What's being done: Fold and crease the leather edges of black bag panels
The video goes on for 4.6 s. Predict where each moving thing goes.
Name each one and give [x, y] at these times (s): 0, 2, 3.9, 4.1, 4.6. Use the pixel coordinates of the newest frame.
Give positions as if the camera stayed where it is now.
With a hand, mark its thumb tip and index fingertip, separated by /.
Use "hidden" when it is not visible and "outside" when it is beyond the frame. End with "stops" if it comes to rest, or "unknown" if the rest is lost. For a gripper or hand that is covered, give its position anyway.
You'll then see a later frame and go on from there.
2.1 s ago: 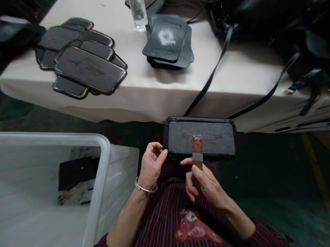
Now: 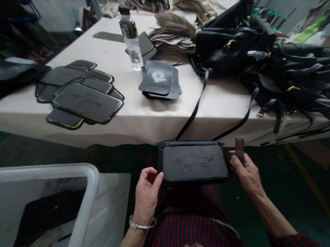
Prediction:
brown taped creasing tool: [240, 150] [227, 137] [236, 141] [240, 141] [235, 140]
black leather bag body: [194, 163] [205, 154] [199, 177] [202, 173] [199, 169]
black leather base panel: [157, 78] [199, 155] [183, 173] [193, 173] [191, 172]
left hand: [163, 173]/[156, 171] [203, 149]/[207, 144] unknown
right hand: [235, 156]/[232, 153] [221, 140]/[219, 133] [228, 147]/[224, 142] [226, 147]/[224, 142] [223, 146]/[221, 141]

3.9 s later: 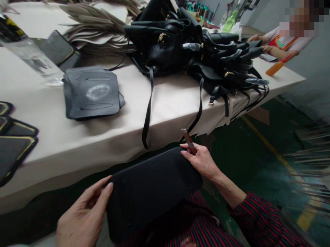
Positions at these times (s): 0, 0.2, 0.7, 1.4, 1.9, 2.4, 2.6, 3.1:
brown taped creasing tool: [189, 141] [192, 141] [189, 141] [187, 140] [190, 143] [146, 202] [144, 194] [144, 192]
black leather bag body: [157, 202] [159, 196] [156, 193] [162, 194] [160, 200] [161, 195] [156, 194] [146, 207]
black leather base panel: [154, 191] [159, 185] [157, 183] [157, 182] [151, 180] [158, 170] [150, 173] [136, 188]
right hand: [183, 151]/[180, 145] [181, 152]/[180, 146] [179, 151]/[178, 145] [183, 151]/[179, 146] [183, 150]/[181, 148] [163, 223]/[156, 186] [156, 216]/[151, 182] [154, 216]/[148, 184]

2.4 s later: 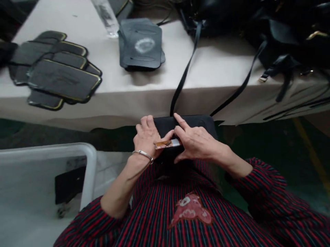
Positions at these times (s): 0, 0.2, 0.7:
black leather bag body: [180, 145] [176, 143] [168, 147]
black leather base panel: [180, 130] [171, 130] [163, 132]
left hand: [173, 130]/[152, 117] [164, 132]/[149, 116] [155, 155]/[137, 140]
right hand: [178, 163]/[178, 136] [173, 157]/[174, 133] [171, 157]/[172, 134]

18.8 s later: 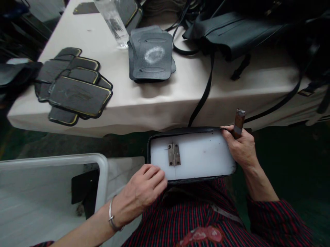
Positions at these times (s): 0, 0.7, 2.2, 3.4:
brown taped creasing tool: [239, 123] [235, 123] [259, 162] [249, 161]
black leather bag body: [192, 155] [192, 154] [190, 162] [191, 164]
left hand: [162, 184]/[164, 184] [161, 151]/[161, 144] [177, 150]/[175, 131] [230, 129]/[230, 134]
right hand: [223, 131]/[222, 129] [223, 131]/[221, 130] [244, 161]/[239, 165] [237, 164]/[238, 164]

